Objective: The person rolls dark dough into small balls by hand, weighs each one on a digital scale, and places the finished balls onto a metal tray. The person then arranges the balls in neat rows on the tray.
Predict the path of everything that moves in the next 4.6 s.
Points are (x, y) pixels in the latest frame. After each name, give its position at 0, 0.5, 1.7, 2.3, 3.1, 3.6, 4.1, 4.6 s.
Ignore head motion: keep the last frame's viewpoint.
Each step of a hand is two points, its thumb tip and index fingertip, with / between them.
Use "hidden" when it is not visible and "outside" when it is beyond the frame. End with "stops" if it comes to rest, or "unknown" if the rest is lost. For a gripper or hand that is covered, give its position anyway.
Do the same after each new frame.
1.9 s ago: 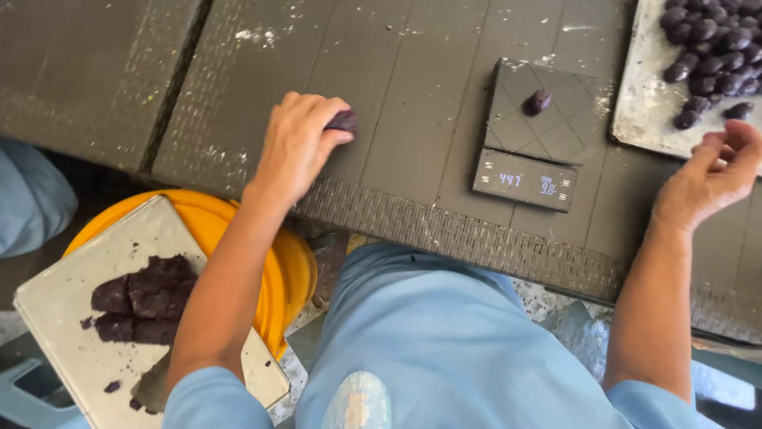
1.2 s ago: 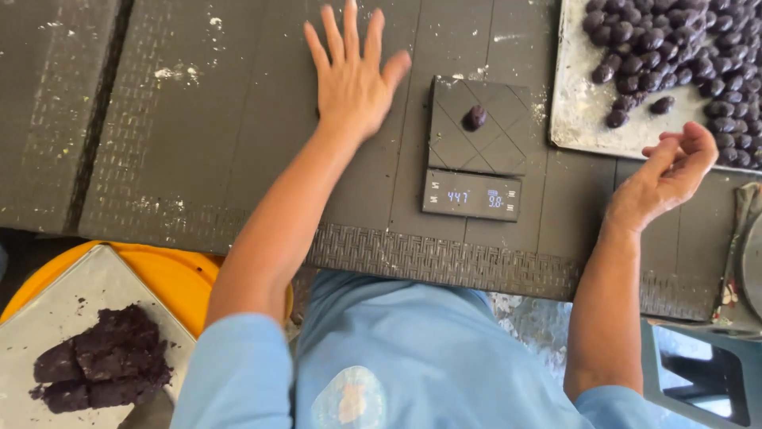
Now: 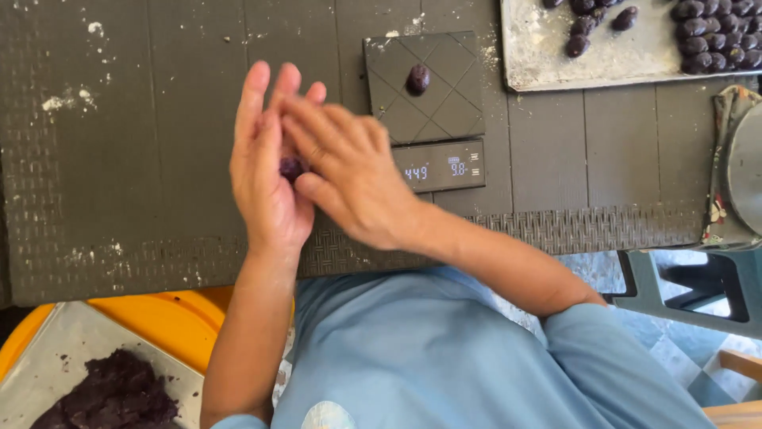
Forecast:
lump of dark dough: hidden (292, 167) (290, 163) (269, 170) (269, 170) (277, 165) (271, 169) (263, 173)
dark dough ball: (290, 169) hidden (418, 99) (418, 99) hidden hidden hidden hidden
left hand: (269, 118)/(259, 73) (314, 136)/(400, 127) (283, 165)/(281, 168) (275, 133)/(347, 109) (387, 106)/(401, 84) (273, 172)/(274, 175) (228, 129)/(237, 84) (317, 136)/(405, 134)
right hand: (302, 179)/(286, 118) (284, 355)/(190, 248) (306, 159)/(317, 165) (279, 349)/(182, 247) outside (285, 175)/(293, 174) (277, 194)/(249, 128) (279, 407)/(171, 298)

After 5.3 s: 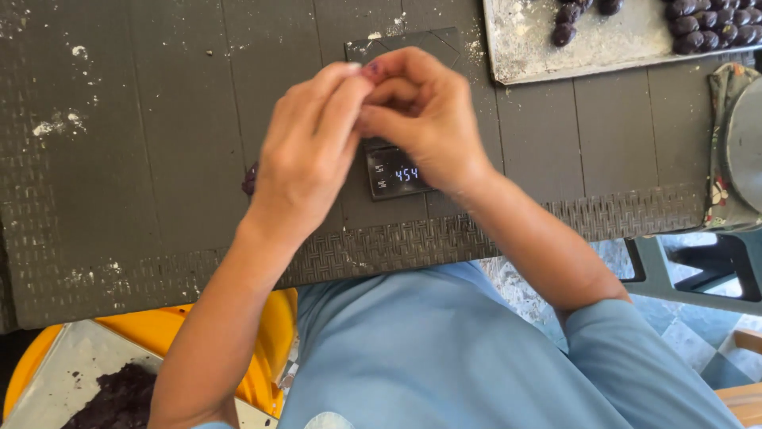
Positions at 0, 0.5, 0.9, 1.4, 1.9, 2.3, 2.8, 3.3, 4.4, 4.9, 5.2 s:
dark dough ball: (282, 155) (172, 202) hidden hidden hidden (388, 100) (388, 100) (364, 106) hidden hidden hidden
dark dough ball: hidden (380, 83) (380, 83) (370, 82) (364, 121) (188, 182) hidden hidden (421, 107) stops
left hand: (350, 103)/(364, 83) (150, 179)/(176, 186) (180, 234)/(268, 123) (331, 131)/(335, 98) (371, 109)/(369, 88) (213, 173)/(210, 163) (192, 184)/(233, 125) (311, 129)/(318, 106) (227, 180)/(232, 179) (265, 126)/(326, 94) (294, 134)/(385, 121)
right hand: (353, 120)/(368, 79) (250, 186)/(258, 193) (224, 373)/(130, 281) (366, 95)/(368, 72) (365, 107)/(375, 46) (268, 164)/(256, 161) (189, 376)/(104, 280) (365, 116)/(362, 99) (258, 170)/(271, 174) (227, 302)/(144, 149) (266, 370)/(148, 256)

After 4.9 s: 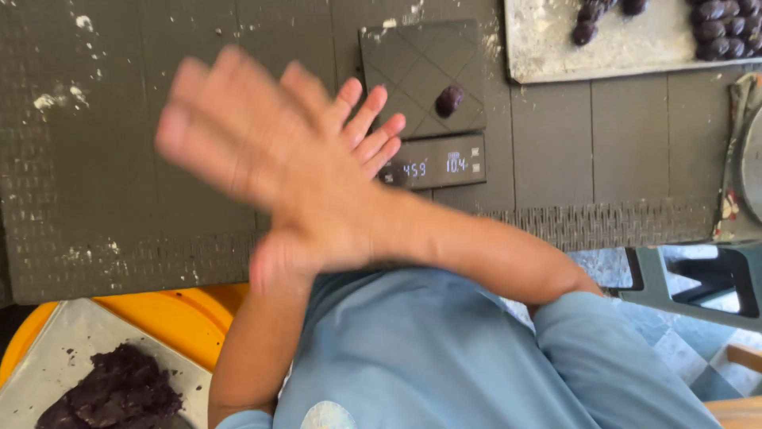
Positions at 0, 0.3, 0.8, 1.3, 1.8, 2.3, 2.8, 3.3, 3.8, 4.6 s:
dark dough ball: (449, 101) (449, 101) (350, 126) (247, 151) (141, 177) (210, 193) (280, 161) (348, 129) (415, 98) (415, 98)
dark dough ball: hidden hidden hidden hidden (426, 102) (426, 102) (426, 102) (317, 136) (195, 173) hidden
left hand: (292, 114)/(355, 86) (322, 124)/(413, 117) (447, 144)/(439, 86) (314, 152)/(307, 161) (90, 164)/(114, 151) (150, 183)/(174, 140) (244, 157)/(338, 128) (424, 113)/(421, 79) (206, 162)/(206, 157) (255, 135)/(333, 115)
right hand: (250, 289)/(174, 130) (286, 359)/(175, 238) (442, 105)/(445, 64) (335, 154)/(323, 101) (261, 145)/(260, 145) (214, 164)/(171, 74) (284, 349)/(215, 253) (405, 103)/(423, 36) (267, 151)/(259, 143) (296, 251)/(241, 170)

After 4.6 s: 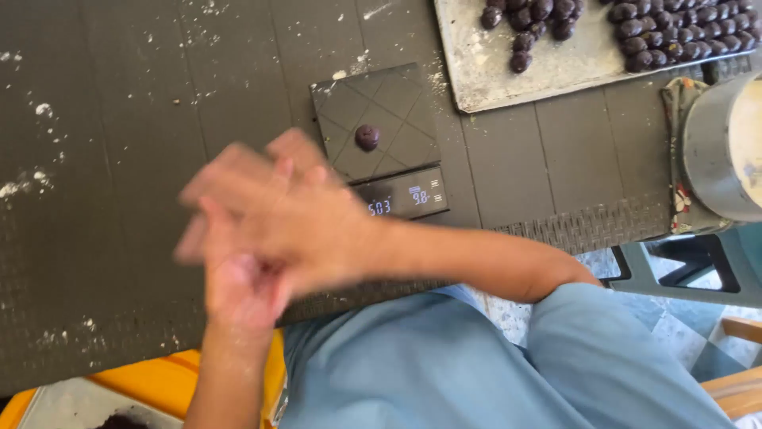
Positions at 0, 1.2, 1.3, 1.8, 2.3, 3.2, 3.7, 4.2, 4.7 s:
lump of dark dough: hidden (206, 234) (225, 212) (213, 224) (201, 236) stops
dark dough ball: hidden (392, 126) (392, 126) (392, 126) (305, 166) (120, 251) (203, 220) (279, 192) (306, 182)
dark dough ball: hidden hidden (209, 237) (267, 215) (337, 188) (346, 153) (346, 153) (324, 166) (299, 182)
left hand: (208, 201)/(287, 165) (193, 234)/(191, 238) (186, 240)/(190, 241) (198, 320)/(308, 161) (277, 174)/(332, 162) (107, 239)/(109, 217) (133, 252)/(194, 175) (249, 183)/(273, 164) (297, 179)/(291, 170)
right hand: (256, 314)/(198, 237) (210, 234)/(224, 237) (227, 216)/(241, 219) (192, 352)/(124, 203) (339, 179)/(335, 116) (208, 217)/(194, 218) outside/(60, 339) (337, 164)/(334, 134) (298, 184)/(290, 121)

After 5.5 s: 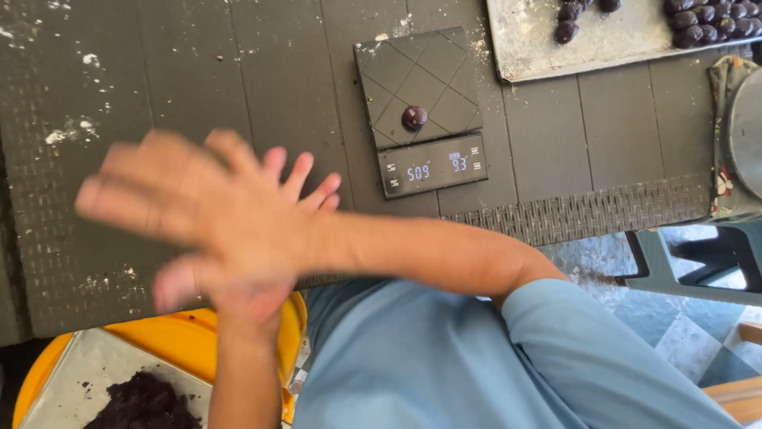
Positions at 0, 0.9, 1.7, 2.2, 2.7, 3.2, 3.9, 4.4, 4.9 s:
lump of dark dough: (250, 187) (250, 187) (294, 134) (307, 143) (342, 131) (391, 115) stops
dark dough ball: hidden (425, 103) (425, 103) (425, 103) (437, 107) (468, 99) (523, 84) (529, 95) (441, 72)
left hand: (212, 207)/(247, 162) (396, 114)/(412, 78) (292, 140)/(296, 123) (297, 141)/(306, 135) (370, 117)/(407, 84) (272, 76)/(285, 55) (254, 93)/(265, 64) (218, 86)/(222, 53) (238, 93)/(244, 59)

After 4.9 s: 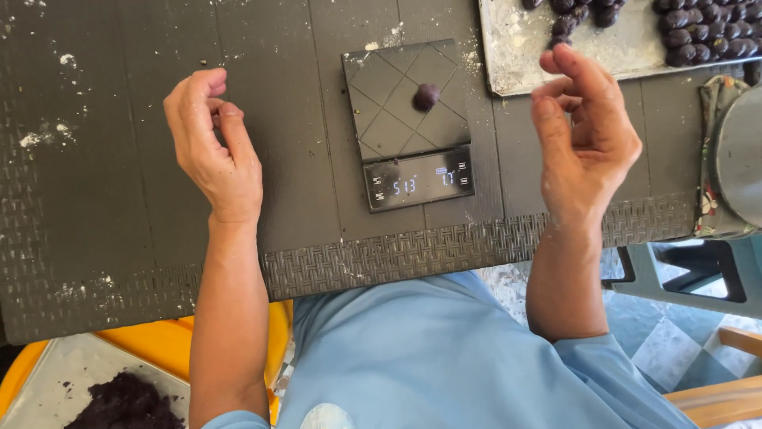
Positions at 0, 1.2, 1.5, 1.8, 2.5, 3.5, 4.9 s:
black digital scale: (408, 125) (408, 125) (408, 125) (408, 125) (383, 129) (251, 151) (251, 151)
metal tray of dough balls: (621, 40) (621, 40) (621, 40) (621, 40) (621, 40) (621, 40) (578, 4)
lump of dark dough: (372, 140) (372, 140) (372, 140) (210, 176) outside hidden hidden
left hand: (217, 111)/(222, 79) (196, 118)/(204, 87) (212, 161)/(198, 134) (242, 179)/(222, 160) outside (16, 135)/(22, 85) (408, 126)/(404, 130)
right hand: (535, 95)/(561, 58) (610, 28)/(643, 6) (462, 153)/(466, 120) (448, 143)/(455, 111) (436, 124)/(436, 94) (405, 168)/(383, 128) (595, 107)/(593, 99)

